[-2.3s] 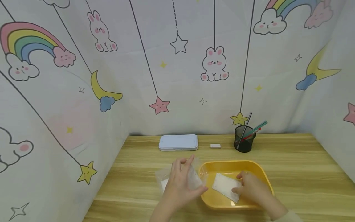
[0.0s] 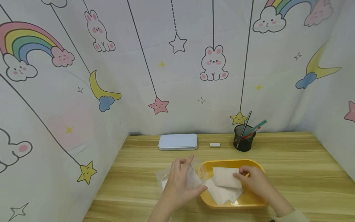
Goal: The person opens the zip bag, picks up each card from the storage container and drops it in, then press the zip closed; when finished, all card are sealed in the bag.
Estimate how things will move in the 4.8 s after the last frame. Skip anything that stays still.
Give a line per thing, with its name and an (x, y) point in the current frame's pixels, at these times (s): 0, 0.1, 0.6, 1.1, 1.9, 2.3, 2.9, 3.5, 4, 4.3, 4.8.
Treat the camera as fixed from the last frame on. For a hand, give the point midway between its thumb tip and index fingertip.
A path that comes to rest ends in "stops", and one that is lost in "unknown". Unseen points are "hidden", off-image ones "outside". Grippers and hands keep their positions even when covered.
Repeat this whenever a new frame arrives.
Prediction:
clear plastic zip bag: (181, 178) (181, 178) (181, 178) (181, 178) (181, 179) (181, 180) (181, 180) (186, 183) (188, 185) (188, 185) (182, 181)
white card: (227, 178) (227, 176) (224, 167) (222, 165) (215, 170) (213, 171) (213, 174) (204, 180) hidden hidden hidden
left hand: (197, 170) (197, 170) (197, 169) (196, 169) (196, 170) (197, 170) (198, 172) (206, 176) (208, 178) (209, 178) (199, 172)
right hand: (232, 173) (232, 172) (233, 166) (231, 164) (224, 167) (222, 168) (221, 170) (208, 176) (204, 180) (205, 182) (211, 171)

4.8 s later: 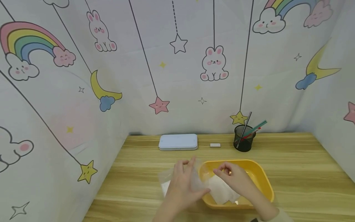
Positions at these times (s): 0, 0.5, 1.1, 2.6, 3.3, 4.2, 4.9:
white card: (219, 190) (219, 190) (217, 190) (217, 190) (217, 182) (217, 170) (215, 178)
left hand: (199, 171) (193, 169) (192, 169) (190, 169) (191, 169) (195, 169) (199, 171)
right hand: (212, 170) (220, 185) (221, 191) (222, 194) (222, 175) (225, 166) (221, 169)

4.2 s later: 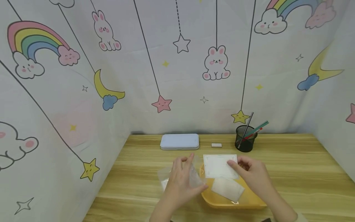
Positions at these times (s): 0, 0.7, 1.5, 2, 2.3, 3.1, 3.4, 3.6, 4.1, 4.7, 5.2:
clear plastic zip bag: (182, 177) (184, 179) (187, 180) (190, 182) (193, 182) (188, 178) (183, 176) stops
white card: (220, 166) (217, 171) (215, 175) (208, 180) (208, 183) hidden hidden hidden hidden hidden hidden
left hand: (197, 168) (201, 170) (204, 172) (209, 174) (212, 176) (204, 169) (198, 167) stops
right hand: (227, 164) (223, 167) (221, 171) (211, 175) (208, 177) (220, 164) (229, 183) (231, 188) (231, 190) (233, 189) (231, 186)

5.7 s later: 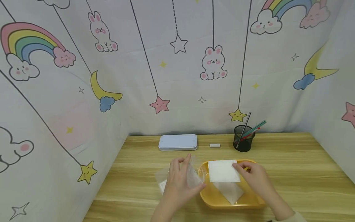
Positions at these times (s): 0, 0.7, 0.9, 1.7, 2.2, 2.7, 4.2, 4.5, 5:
clear plastic zip bag: (180, 177) (181, 177) (181, 177) (183, 178) (186, 179) (189, 181) (181, 175) stops
white card: (224, 171) (219, 166) (217, 167) (213, 171) (209, 175) (205, 179) hidden hidden hidden
left hand: (194, 168) (195, 168) (196, 168) (198, 169) (202, 171) (208, 174) (194, 166) stops
right hand: (230, 166) (229, 163) (226, 165) (222, 167) (216, 170) (209, 174) (227, 183) (230, 187) (230, 189)

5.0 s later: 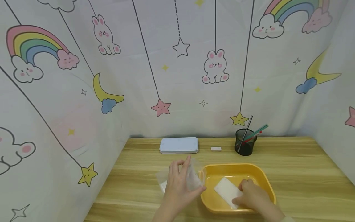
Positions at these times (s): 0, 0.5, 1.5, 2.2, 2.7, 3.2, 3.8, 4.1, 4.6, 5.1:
clear plastic zip bag: (181, 178) (182, 179) (182, 179) (182, 181) (184, 182) (184, 182) (185, 182) (187, 184) (190, 186) (192, 187)
white card: (229, 192) (232, 186) (228, 173) (224, 171) (220, 173) (218, 175) (216, 176) (212, 180) (207, 185) (205, 187)
left hand: (195, 170) (195, 170) (195, 171) (196, 172) (199, 173) (198, 172) (199, 173) (202, 175) (206, 178) (209, 179)
right hand: (232, 194) (232, 187) (231, 170) (229, 168) (225, 171) (223, 171) (222, 172) (217, 176) (211, 180) (207, 182)

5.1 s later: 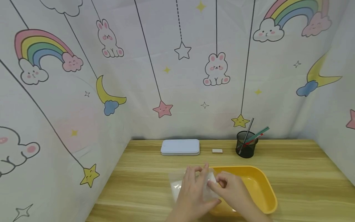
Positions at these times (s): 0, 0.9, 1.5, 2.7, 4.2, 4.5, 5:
clear plastic zip bag: (193, 187) (192, 187) (189, 182) (201, 180) (217, 195) stops
left hand: (211, 180) (210, 180) (198, 170) (196, 168) (212, 177) stops
right hand: (209, 183) (206, 184) (209, 176) (202, 170) (214, 177) stops

